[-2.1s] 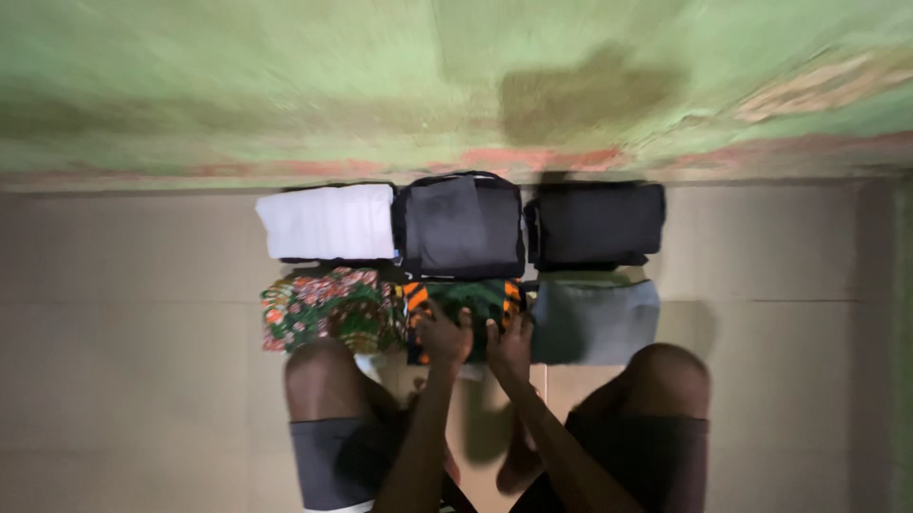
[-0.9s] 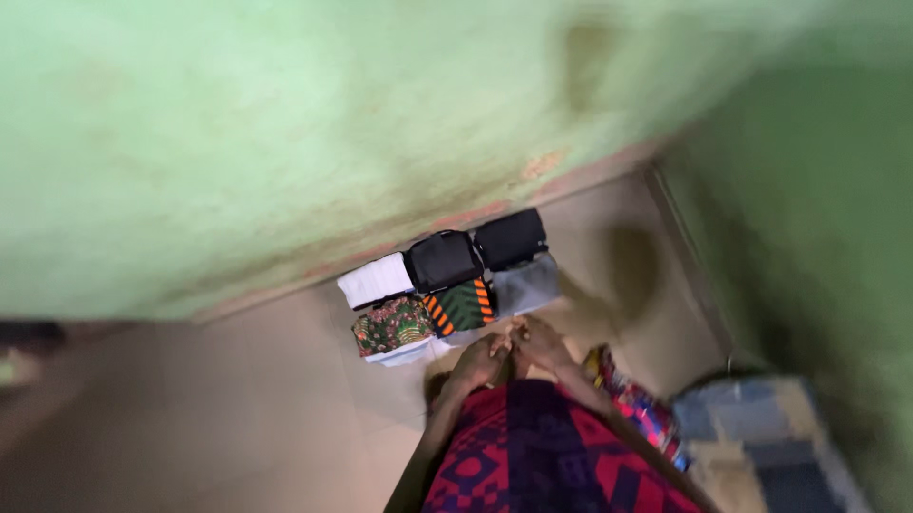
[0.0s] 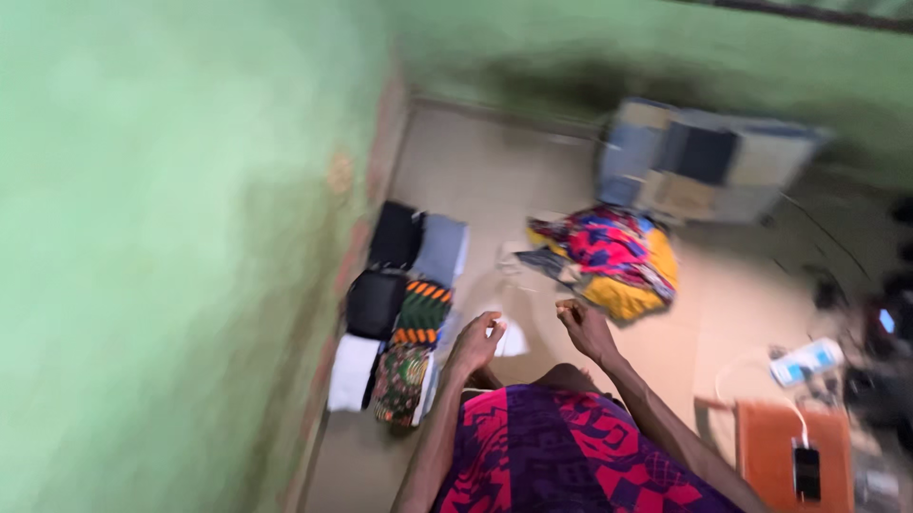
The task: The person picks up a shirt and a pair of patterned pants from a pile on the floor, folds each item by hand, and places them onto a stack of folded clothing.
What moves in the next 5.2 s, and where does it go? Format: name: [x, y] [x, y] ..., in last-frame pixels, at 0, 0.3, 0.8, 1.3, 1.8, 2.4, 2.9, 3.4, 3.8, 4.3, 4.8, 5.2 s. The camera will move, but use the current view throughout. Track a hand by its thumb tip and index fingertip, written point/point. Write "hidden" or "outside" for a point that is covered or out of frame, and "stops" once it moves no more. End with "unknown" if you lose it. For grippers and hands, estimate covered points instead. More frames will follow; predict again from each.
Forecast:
red and blue checkered jersey: [606, 245] [606, 245] [606, 245] [606, 245] [606, 245] [606, 245] [609, 262] [703, 194] [815, 158] [736, 302] [731, 286] [826, 242]
left hand: [504, 325]/[497, 313] [571, 343]/[565, 331] [664, 378]/[657, 362] [677, 363]/[668, 351] [694, 319]/[685, 313] [661, 286]/[651, 286] [658, 316]/[652, 316] [635, 305]/[627, 303] [673, 225]/[667, 219] [733, 301]/[739, 269] [661, 227]/[662, 226] [782, 202]/[761, 196]
right hand: [560, 310]/[560, 308] [641, 348]/[641, 344] [728, 369]/[721, 363] [732, 385]/[725, 386] [734, 330]/[726, 330] [666, 271]/[662, 272] [631, 268]/[633, 279] [697, 214]/[692, 216] [842, 165]/[822, 167] [829, 308]/[800, 303] [874, 315]/[845, 300] outside

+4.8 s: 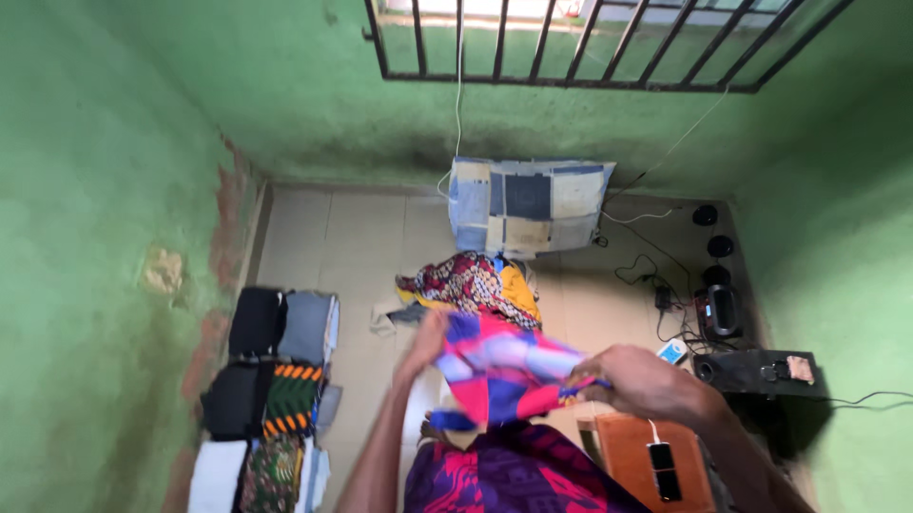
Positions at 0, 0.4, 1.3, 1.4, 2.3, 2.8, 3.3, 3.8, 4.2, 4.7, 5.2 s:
red and blue checkered jersey: [499, 370] [551, 321] [509, 345] [505, 346] [497, 304] [490, 304] [499, 267] [483, 243] [465, 108] [525, 355] [435, 368]
left hand: [449, 310]/[454, 308] [488, 293]/[479, 286] [475, 308]/[479, 279] [459, 300]/[462, 278] [398, 325]/[402, 308] [365, 300]/[375, 289] [378, 296]/[375, 294] [359, 249]/[351, 236] [344, 279]/[344, 276] [393, 391]/[410, 397] [301, 333]/[306, 318]
right hand: [582, 400]/[564, 384] [641, 309]/[647, 289] [534, 294]/[552, 293] [536, 299]/[524, 277] [603, 243]/[605, 229] [635, 248]/[631, 240] [617, 215]/[604, 212] [584, 156]/[573, 172] [616, 239]/[617, 249] [601, 281]/[588, 275] [555, 395]/[542, 390]

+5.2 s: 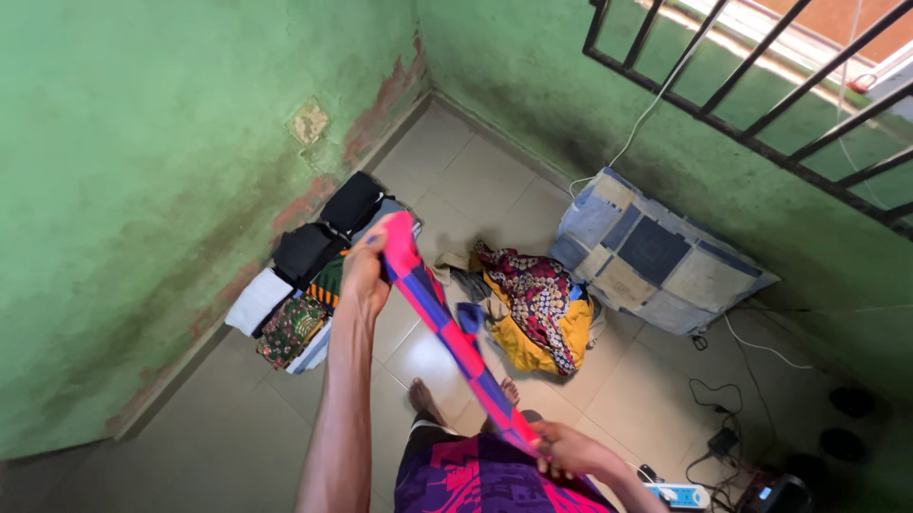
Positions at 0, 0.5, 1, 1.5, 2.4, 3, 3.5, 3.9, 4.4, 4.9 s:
red and blue checkered jersey: [459, 342] [403, 319] [342, 376] [308, 356] [325, 322] [397, 273] [420, 261] [390, 262] [397, 290] [388, 286]
left hand: [381, 236]/[393, 227] [238, 434]/[276, 430] outside/[110, 497] [179, 431]/[119, 400] [228, 296]/[227, 280] [296, 297]/[303, 292] [300, 293]/[308, 295] [286, 300]/[290, 298] [298, 321]/[304, 316] [282, 330]/[280, 324]
right hand: [537, 441]/[530, 429] [484, 281]/[502, 262] [429, 240]/[444, 218] [321, 282]/[328, 262] [423, 259]/[420, 255] [496, 214]/[479, 194] [478, 174]/[475, 170] [468, 193]/[457, 182] [462, 215]/[457, 196] [447, 185]/[447, 185]

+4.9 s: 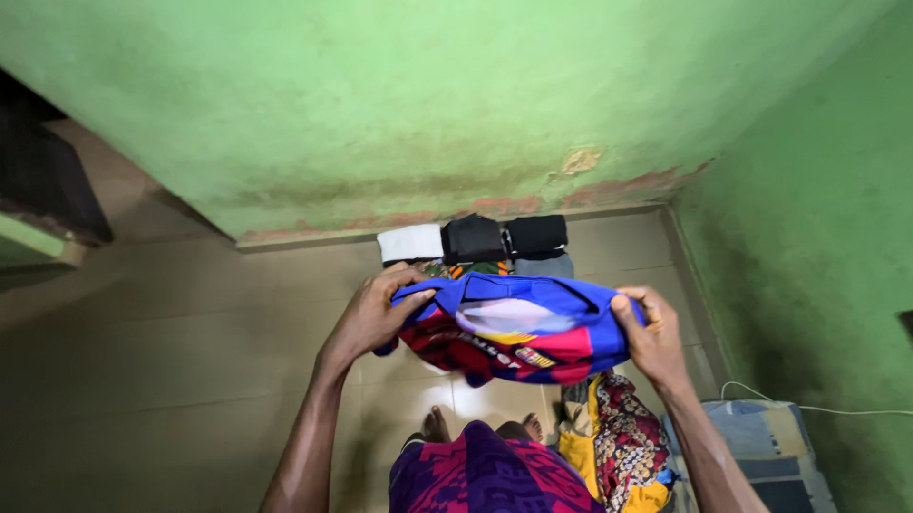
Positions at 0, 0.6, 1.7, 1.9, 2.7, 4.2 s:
red and blue checkered jersey: [511, 331] [481, 325] [485, 334] [492, 332] [516, 335] [496, 330]
left hand: [428, 294]/[428, 287] [402, 279]/[409, 271] [411, 293]/[411, 288] [411, 300]/[414, 294] [417, 318]/[412, 312] [502, 316]/[494, 315]
right hand: [616, 303]/[614, 302] [589, 336]/[588, 317] [617, 319]/[618, 315] [625, 292]/[624, 301] [643, 303]/[642, 305] [515, 324]/[510, 314]

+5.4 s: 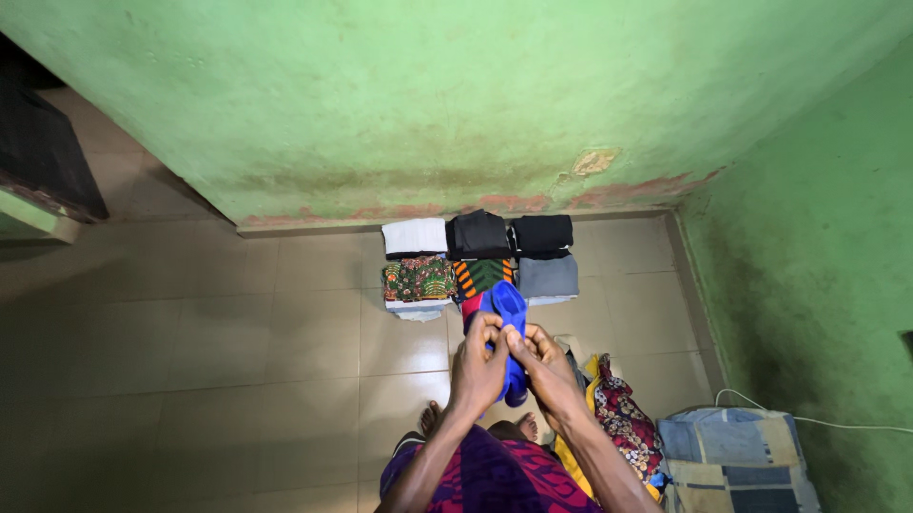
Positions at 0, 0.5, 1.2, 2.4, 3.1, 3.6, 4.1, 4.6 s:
red and blue checkered jersey: [502, 335] [493, 351] [489, 359] [496, 332] [494, 329] [496, 338] [500, 337] [421, 321]
left hand: [508, 331]/[500, 327] [495, 326]/[484, 317] [495, 334]/[494, 316] [500, 338]/[497, 334] [490, 338]/[507, 335] [503, 326]/[493, 277] [523, 327]/[513, 311] [415, 320]/[412, 300]
right hand: [511, 336]/[503, 329] [510, 340]/[492, 327] [505, 351]/[496, 341] [508, 341]/[497, 329] [499, 343]/[496, 322] [530, 324]/[506, 300] [541, 326]/[523, 278] [483, 318]/[479, 312]

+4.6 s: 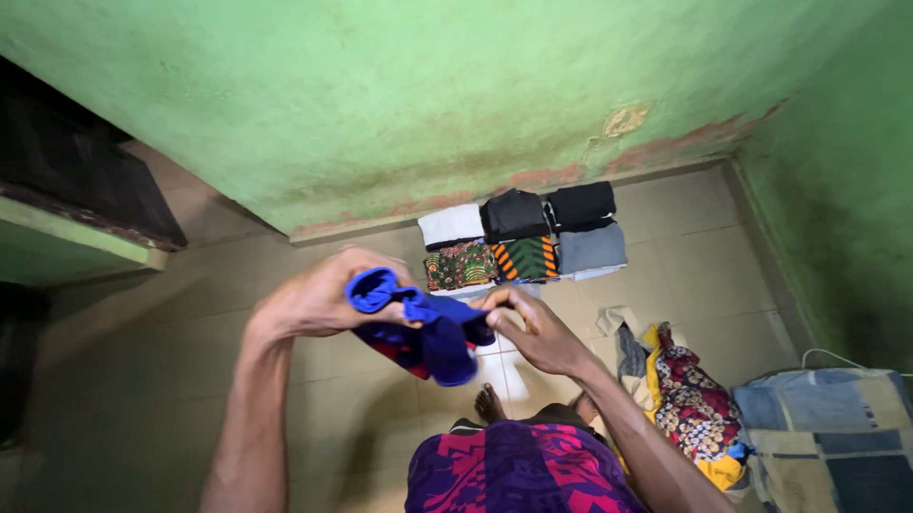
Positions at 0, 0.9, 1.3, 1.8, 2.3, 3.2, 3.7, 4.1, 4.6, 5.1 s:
red and blue checkered jersey: [425, 328] [426, 316] [422, 323] [464, 301] [519, 261] [522, 292] [549, 333] [554, 363] [564, 369] [552, 388]
left hand: [411, 327]/[410, 309] [407, 301]/[403, 290] [395, 311]/[390, 292] [398, 248]/[391, 248] [475, 188]/[479, 198] [556, 231]/[549, 193] [503, 304]/[513, 302] [508, 354]/[492, 311] [520, 392]/[518, 356] [520, 408]/[518, 382]
right hand: [490, 320]/[487, 314] [521, 298]/[507, 291] [476, 349]/[484, 331] [575, 296]/[581, 268] [628, 221]/[647, 217] [537, 287]/[516, 280] [611, 320]/[576, 321] [609, 352]/[574, 361] [599, 380]/[616, 323] [586, 403]/[578, 372]

